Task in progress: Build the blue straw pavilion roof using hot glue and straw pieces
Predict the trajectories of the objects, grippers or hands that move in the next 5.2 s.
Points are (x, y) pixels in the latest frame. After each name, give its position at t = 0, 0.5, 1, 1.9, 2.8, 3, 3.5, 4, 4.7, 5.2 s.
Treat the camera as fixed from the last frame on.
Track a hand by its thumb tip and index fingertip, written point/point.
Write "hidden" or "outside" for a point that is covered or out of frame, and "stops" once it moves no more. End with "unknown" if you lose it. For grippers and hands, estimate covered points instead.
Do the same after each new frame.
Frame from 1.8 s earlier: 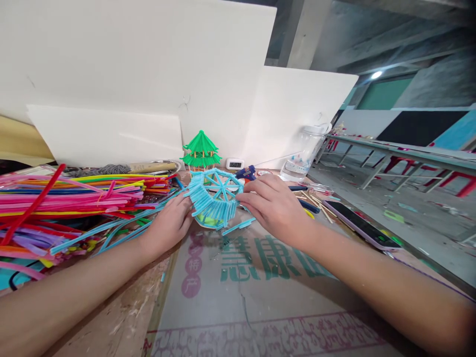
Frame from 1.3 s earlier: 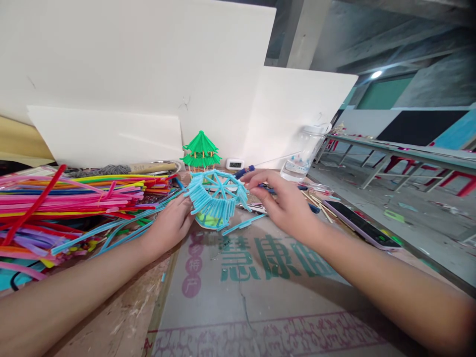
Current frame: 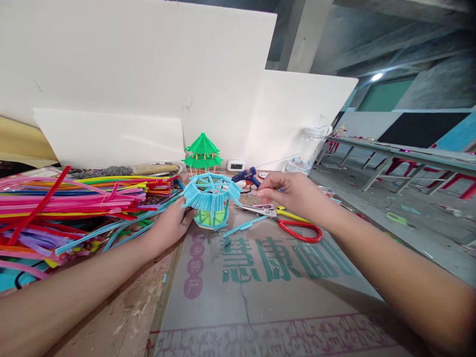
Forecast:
dark blue hot glue gun: (247, 176) (247, 176) (247, 176) (247, 176) (247, 176) (247, 176) (246, 178) (266, 169) (256, 202) (256, 202)
left hand: (198, 210)/(204, 200) (197, 210)/(202, 203) (198, 210)/(203, 202) (196, 209)/(201, 207) (195, 211)/(198, 209) (195, 211)/(199, 209) (195, 211)/(200, 209) (195, 210)/(202, 206) (196, 210)/(201, 207) (195, 210)/(202, 202)
right hand: (254, 194)/(260, 200) (236, 214)/(232, 215) (239, 207)/(238, 210) (256, 193)/(262, 198) (268, 193)/(266, 191) (264, 193)/(262, 187) (248, 187)/(251, 185) (261, 184)/(258, 185) (254, 214)/(256, 210) (254, 215)/(252, 205)

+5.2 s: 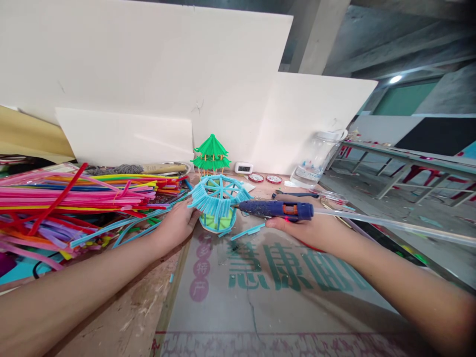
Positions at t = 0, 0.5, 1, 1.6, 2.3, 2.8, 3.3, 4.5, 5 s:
dark blue hot glue gun: (277, 209) (275, 210) (276, 209) (278, 207) (277, 207) (274, 211) (275, 211) (301, 165) (258, 175)
right hand: (264, 219)/(262, 209) (262, 220)/(265, 214) (261, 220)/(268, 215) (260, 219)/(274, 216) (261, 218)/(269, 215) (260, 222)/(266, 217) (259, 222)/(273, 219) (292, 170)/(290, 175) (256, 182)/(258, 180)

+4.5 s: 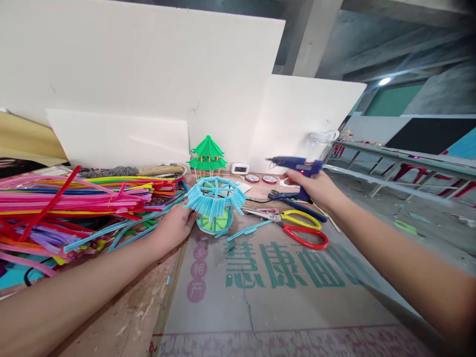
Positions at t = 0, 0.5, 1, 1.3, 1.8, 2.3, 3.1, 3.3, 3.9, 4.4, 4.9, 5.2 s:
dark blue hot glue gun: (295, 165) (253, 175) (258, 182) (256, 194) (256, 194) (255, 191) (253, 176) stops
short blue straw piece: (250, 231) (250, 231) (250, 231) (250, 231) (250, 231) (250, 231) (250, 231) (250, 231) (250, 231) (248, 234) (242, 222) (232, 227)
right hand: (286, 170)/(285, 175) (252, 182)/(254, 180) (271, 187)/(272, 186) (266, 208)/(266, 206) (262, 204)/(258, 192) (263, 198)/(257, 193) (263, 171)/(258, 167) (265, 170)/(259, 165) (255, 204)/(256, 208) (254, 232)/(251, 234) (245, 224)/(245, 226) (235, 229)/(237, 229)

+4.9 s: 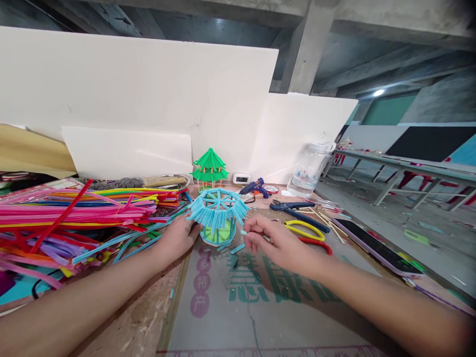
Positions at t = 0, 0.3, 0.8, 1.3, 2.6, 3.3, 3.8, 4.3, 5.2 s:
short blue straw piece: (244, 233) (235, 239) (235, 227) (237, 222) (236, 222) (235, 221) hidden hidden hidden
right hand: (248, 235)/(248, 237) (238, 240)/(239, 240) (237, 234)/(239, 242) (239, 228)/(238, 237) (232, 233)/(232, 247) (233, 229)/(231, 239) (226, 244)/(232, 260) (249, 227)/(239, 220) (238, 230)/(235, 225)

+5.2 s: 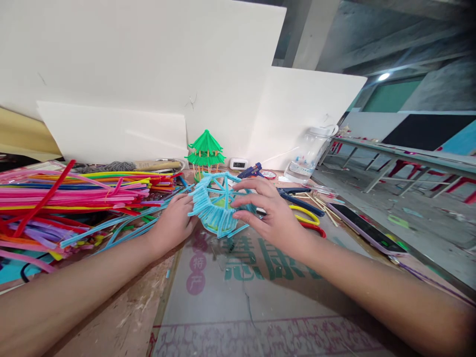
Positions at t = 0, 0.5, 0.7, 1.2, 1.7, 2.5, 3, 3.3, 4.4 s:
left hand: (197, 213)/(205, 214) (199, 210)/(205, 207) (199, 210)/(204, 209) (200, 210)/(205, 207) (197, 192)/(188, 192) (232, 192)/(226, 197) (234, 192)/(229, 196) (233, 192)/(228, 196) (204, 145)/(201, 158)
right hand: (235, 212)/(232, 208) (265, 181)/(267, 191) (258, 192)/(258, 205) (247, 201)/(249, 209) (243, 206)/(242, 211) (238, 209)/(236, 215) (244, 207)/(243, 215) stops

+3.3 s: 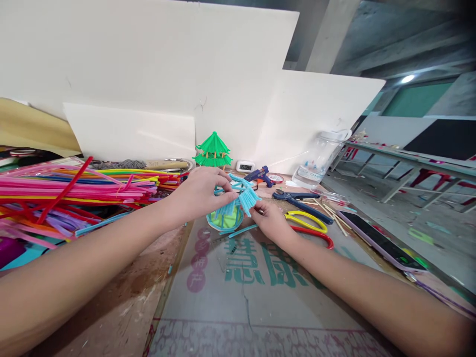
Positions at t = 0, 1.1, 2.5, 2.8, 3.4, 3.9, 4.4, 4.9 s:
left hand: (237, 194)/(232, 198) (210, 146)/(208, 159) (210, 215)/(204, 212) (215, 219)/(213, 221) (212, 212)/(211, 213) (212, 212)/(205, 220) (213, 214)/(208, 220) (213, 214)/(209, 220)
right hand: (248, 209)/(246, 217) (248, 209)/(250, 218) (250, 202)/(248, 207) (246, 204)/(246, 206) (274, 185)/(271, 189) (259, 210)/(254, 211) (244, 221)/(245, 215) (248, 217)/(244, 217)

